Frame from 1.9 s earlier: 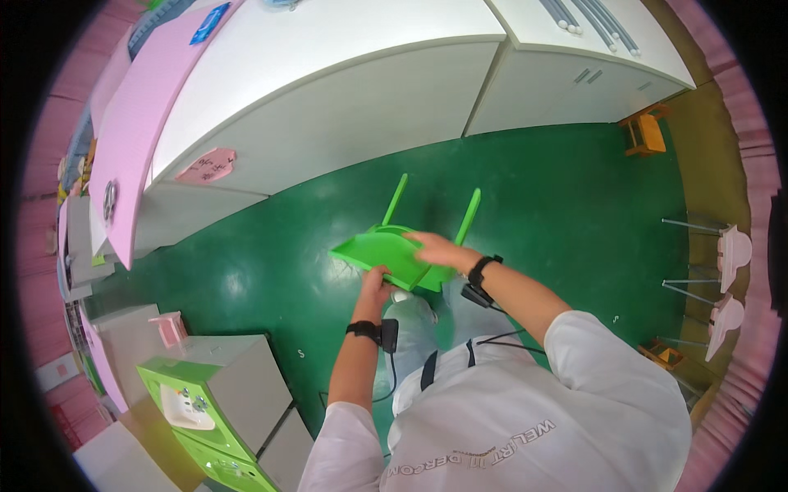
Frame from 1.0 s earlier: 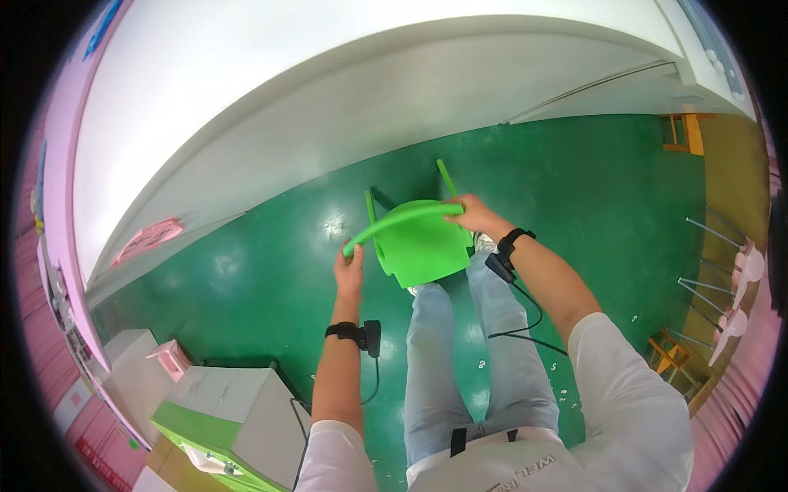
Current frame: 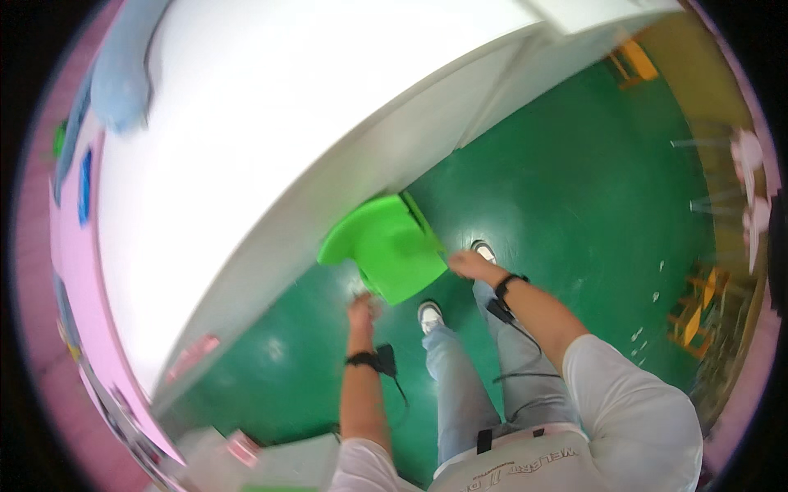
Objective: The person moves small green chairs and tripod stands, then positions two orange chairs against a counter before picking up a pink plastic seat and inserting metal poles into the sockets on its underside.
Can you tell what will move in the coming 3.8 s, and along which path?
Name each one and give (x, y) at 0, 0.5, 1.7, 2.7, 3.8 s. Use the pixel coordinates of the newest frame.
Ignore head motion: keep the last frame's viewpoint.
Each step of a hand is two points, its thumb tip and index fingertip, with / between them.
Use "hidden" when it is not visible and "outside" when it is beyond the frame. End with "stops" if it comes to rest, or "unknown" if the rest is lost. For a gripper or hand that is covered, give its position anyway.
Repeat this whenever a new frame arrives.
left hand: (371, 292)/(372, 290) (434, 319)/(437, 315) (705, 340)/(700, 339) (653, 472)/(651, 472) outside
right hand: (457, 258)/(460, 262) (627, 368)/(619, 358) (619, 485)/(618, 483) outside outside

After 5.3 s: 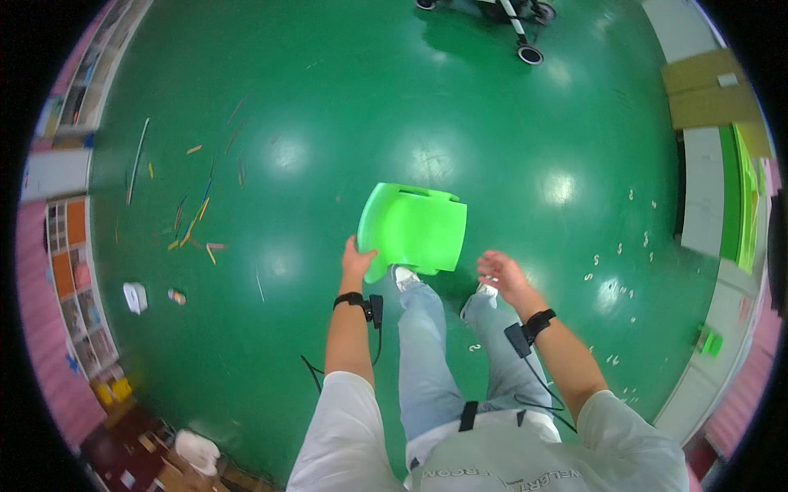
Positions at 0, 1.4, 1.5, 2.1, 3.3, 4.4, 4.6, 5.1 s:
small green plastic chair: (412, 229) (648, 373) (650, 374) (672, 406) (729, 340) (736, 310) (731, 306) (722, 304)
left hand: (392, 256)/(373, 244) (674, 392)/(676, 386) (676, 389)/(678, 384) (700, 396)/(699, 395) (746, 340)/(745, 340) (748, 309)/(748, 309) (743, 307)/(742, 307) (734, 304)/(733, 303)
right hand: (509, 259)/(501, 259) (628, 419)/(621, 412) (629, 420)/(623, 413) (654, 444)/(650, 441) (722, 368)/(720, 365) (736, 334)/(734, 333) (739, 328)/(735, 328) (735, 313)/(729, 314)

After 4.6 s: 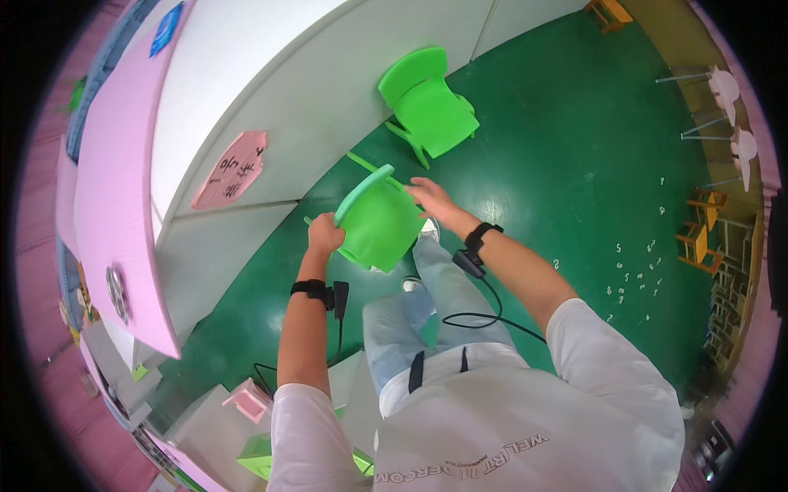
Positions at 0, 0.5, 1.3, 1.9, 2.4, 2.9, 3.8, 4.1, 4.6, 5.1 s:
small green plastic chair: (377, 218) (380, 195) (366, 165) (371, 168) (371, 168) hidden hidden hidden hidden hidden
left hand: (342, 225)/(343, 220) (339, 179)/(340, 177) (310, 185)/(303, 177) (334, 162)/(342, 164) (537, 167)/(536, 172) (645, 335)/(643, 338) (623, 462)/(621, 462) (623, 471)/(621, 472) (614, 480)/(613, 482) outside
right hand: (413, 186)/(418, 177) (357, 168)/(376, 163) (328, 147)/(347, 135) (494, 238)/(503, 222) (573, 459)/(582, 454) outside/(539, 491) outside outside stops

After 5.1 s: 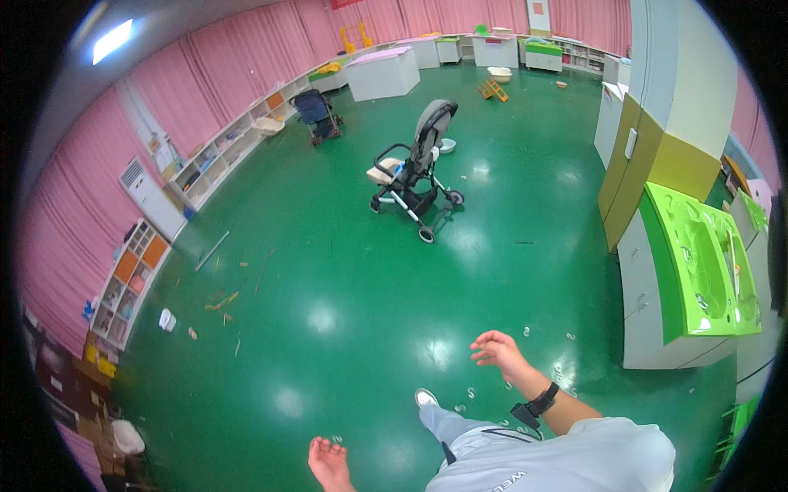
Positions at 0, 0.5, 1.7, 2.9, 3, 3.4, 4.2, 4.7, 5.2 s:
left hand: (314, 445)/(318, 444) (240, 335)/(241, 334) (243, 187)/(245, 186) (272, 127)/(274, 127) (269, 126)/(271, 126) (260, 123)/(261, 122) (248, 104)/(248, 104) (255, 97)/(256, 97) (267, 96)/(268, 96)
right hand: (484, 344)/(480, 342) (342, 237)/(340, 237) (308, 141)/(307, 142) (307, 105)/(306, 105) (302, 104)/(301, 105) (289, 105)/(288, 105) (279, 95)/(278, 96) (287, 93)/(287, 93) (298, 88)/(299, 89)

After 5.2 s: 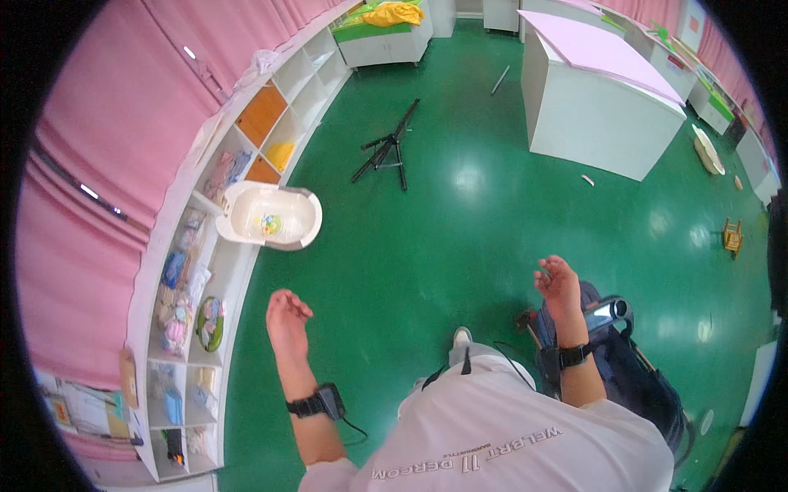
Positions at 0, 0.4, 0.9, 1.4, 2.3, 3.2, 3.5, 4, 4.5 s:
black tripod stand: (393, 140) (393, 140) (393, 140) (393, 140) (396, 135) (396, 124) (386, 100) (391, 47) (416, 21)
left hand: (281, 295)/(288, 295) (297, 190)/(302, 190) (326, 108)/(329, 108) (350, 105)/(353, 108) (386, 139)/(383, 143) (397, 140)/(395, 143) (386, 125)/(384, 126) (390, 57)/(390, 59) (417, 26)/(415, 25)
right hand: (556, 264)/(552, 260) (481, 135)/(478, 133) (487, 92)/(487, 93) (458, 56)/(457, 58) (414, 102)/(419, 108) (400, 103)/(402, 105) (385, 78)/(386, 78) (386, 44)/(388, 43) (419, 21)/(419, 20)

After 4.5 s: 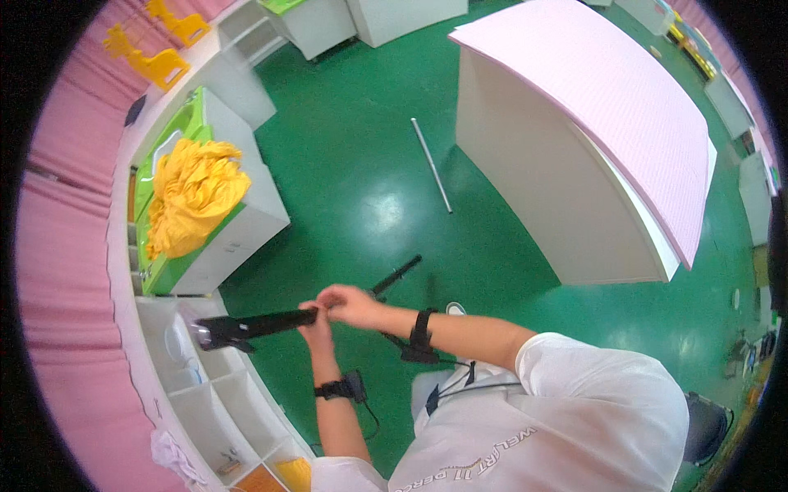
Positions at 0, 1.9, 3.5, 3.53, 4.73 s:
black tripod stand: (323, 315) hidden (652, 292) (656, 302) (746, 339)
grey metal pole: (432, 165) (449, 167) outside outside hidden
right hand: (332, 312)/(323, 298) (450, 174)/(451, 176) (646, 462)/(637, 467) (644, 468)/(635, 473) (714, 439)/(712, 442)

